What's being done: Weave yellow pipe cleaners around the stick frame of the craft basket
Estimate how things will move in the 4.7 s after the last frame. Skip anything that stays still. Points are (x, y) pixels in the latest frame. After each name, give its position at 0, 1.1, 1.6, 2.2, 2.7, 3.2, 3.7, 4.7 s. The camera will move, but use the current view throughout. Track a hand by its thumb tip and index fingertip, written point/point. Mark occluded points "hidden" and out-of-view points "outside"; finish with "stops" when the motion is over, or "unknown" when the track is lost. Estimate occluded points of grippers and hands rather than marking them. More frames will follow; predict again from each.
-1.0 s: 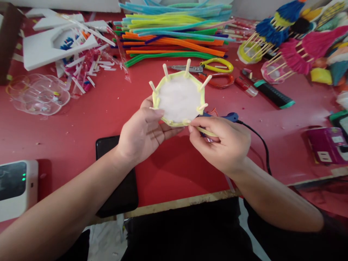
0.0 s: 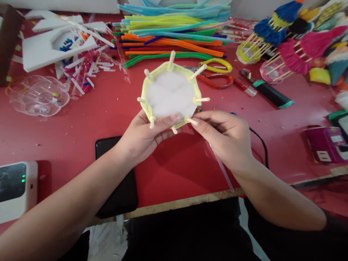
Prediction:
white craft basket with stick frame: (170, 95) (174, 98) (187, 84) (182, 86) (180, 90) (181, 93) (179, 96) (156, 86)
yellow pipe cleaner: (189, 120) (192, 128) (198, 120) (190, 122) (190, 123) (189, 124) (189, 125) (211, 119)
blue hot glue gun: (232, 114) (232, 114) (232, 114) (232, 114) (232, 114) (232, 114) (232, 114) (229, 127)
left hand: (183, 118)/(177, 106) (192, 120)/(185, 122) (173, 126)/(180, 111) (192, 128)/(182, 109) (193, 124)/(178, 105) (190, 123)/(181, 106) (192, 123)/(187, 106) (161, 107)/(156, 108)
right hand: (190, 122)/(188, 126) (189, 128)/(187, 130) (199, 122)/(200, 123) (188, 127)/(189, 130) (188, 127)/(187, 130) (189, 129)/(188, 135) (190, 129)/(190, 136) (247, 126)/(235, 121)

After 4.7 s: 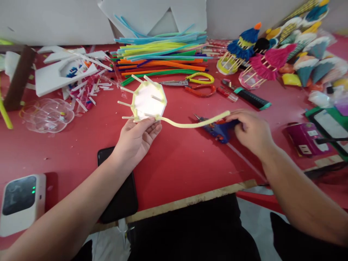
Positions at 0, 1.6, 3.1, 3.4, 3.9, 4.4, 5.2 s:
white craft basket with stick frame: (149, 102) (134, 101) (137, 98) (139, 99) (141, 99) (140, 101) (150, 103)
yellow pipe cleaner: (197, 125) (181, 109) (190, 103) (190, 108) (191, 101) (198, 107) (198, 107)
scissors with red and yellow handles: (190, 84) (234, 122) (188, 130) (188, 131) (189, 133) (191, 133) (191, 149)
blue hot glue gun: (219, 130) (239, 120) stops
left hand: (154, 118)/(150, 119) (144, 113)/(138, 114) (144, 114)/(142, 113) (146, 114)/(145, 113) (147, 114)/(145, 113) (147, 115)/(144, 115) (159, 121)/(151, 115)
right hand: (234, 128)/(223, 125) (226, 127)/(243, 130) (185, 138)/(198, 133) (184, 139)/(198, 133) (185, 140)/(195, 138) (185, 142)/(196, 143) (182, 129)/(178, 128)

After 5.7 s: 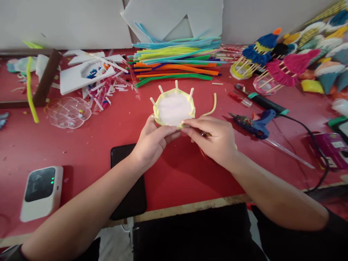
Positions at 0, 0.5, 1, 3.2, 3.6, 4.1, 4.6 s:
white craft basket with stick frame: (175, 109) (177, 115) (178, 115) (168, 99) (171, 105) stops
blue hot glue gun: (257, 125) (257, 125) (257, 125) (228, 139) (214, 144) (214, 144) (217, 145)
left hand: (180, 129)/(174, 114) (165, 114)/(174, 118) (174, 117)/(174, 119) (169, 120)/(162, 119) (171, 120)/(169, 121) (171, 123)/(169, 119) (173, 124)/(167, 116)
right hand: (185, 129)/(178, 126) (185, 134)/(179, 132) (189, 132)/(181, 133) (211, 141)/(212, 135) (208, 147)/(202, 137) (207, 151)/(203, 137) (211, 149)/(208, 143)

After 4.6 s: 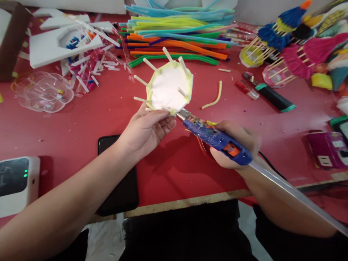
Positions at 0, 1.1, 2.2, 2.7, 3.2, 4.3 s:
white craft basket with stick frame: (170, 87) (169, 83) (172, 95) (176, 95) (178, 94) (174, 95)
blue hot glue gun: (218, 139) (217, 139) (275, 130) stops
left hand: (170, 114)/(164, 104) (175, 112)/(158, 90) (175, 117)/(164, 102) (181, 120)/(168, 104) (181, 118)/(169, 102) (179, 118)/(166, 101)
right hand: (211, 143)/(209, 137) (209, 143)/(207, 132) (218, 117)/(214, 117) (180, 124)/(180, 122) (177, 124)/(183, 125) (180, 120)/(181, 123)

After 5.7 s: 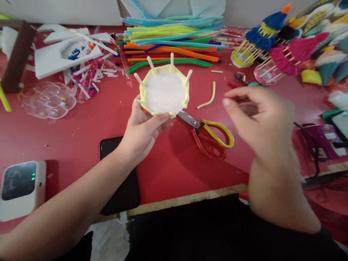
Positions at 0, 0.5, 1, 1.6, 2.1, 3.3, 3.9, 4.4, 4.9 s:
white craft basket with stick frame: (165, 91) (164, 97) (166, 101) (166, 96) (167, 97) (166, 98) (166, 93) (160, 83) (153, 78)
scissors with red and yellow handles: (200, 128) (200, 127) (230, 126) (217, 120) (219, 118) (224, 119) (232, 117) (211, 137) (205, 127)
left hand: (174, 118)/(155, 95) (167, 115)/(154, 98) (163, 111)/(155, 98) (165, 107)/(159, 95) (166, 108)/(158, 94) (143, 90)/(147, 94) (154, 107)/(152, 103) (155, 105)/(150, 103) (159, 104)/(153, 98)
right hand: (228, 104)/(224, 101) (221, 144)/(215, 132) (225, 131)/(238, 132) (211, 126)/(229, 126) (217, 122)/(225, 122) (208, 126)/(227, 131) (209, 127)/(232, 133) (199, 143)/(220, 142) (208, 137)/(211, 130)

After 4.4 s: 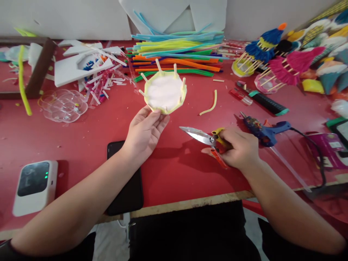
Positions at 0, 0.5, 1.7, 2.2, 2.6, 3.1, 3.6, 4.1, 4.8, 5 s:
white craft basket with stick frame: (165, 91) (159, 87) (174, 101) (172, 102) (171, 102) (170, 102) (163, 113) (169, 111) (172, 135) (172, 134)
scissors with red and yellow handles: (213, 142) (208, 133) (200, 137) stops
left hand: (160, 111)/(156, 110) (164, 110)/(158, 105) (179, 120)/(179, 114) (177, 117)/(179, 116) (177, 117)/(178, 116) (174, 116)/(173, 115) (142, 90)/(170, 100) (157, 106)/(170, 101) (173, 111)/(183, 111) (174, 106)/(188, 117)
right hand: (201, 148)/(221, 147) (210, 142)/(214, 136) (179, 116)/(181, 120) (175, 115)/(175, 120) (174, 117)/(173, 119) (171, 114)/(173, 120) (179, 116)/(180, 122) (189, 121)/(195, 112) (189, 136)/(187, 128) (191, 133)/(191, 135)

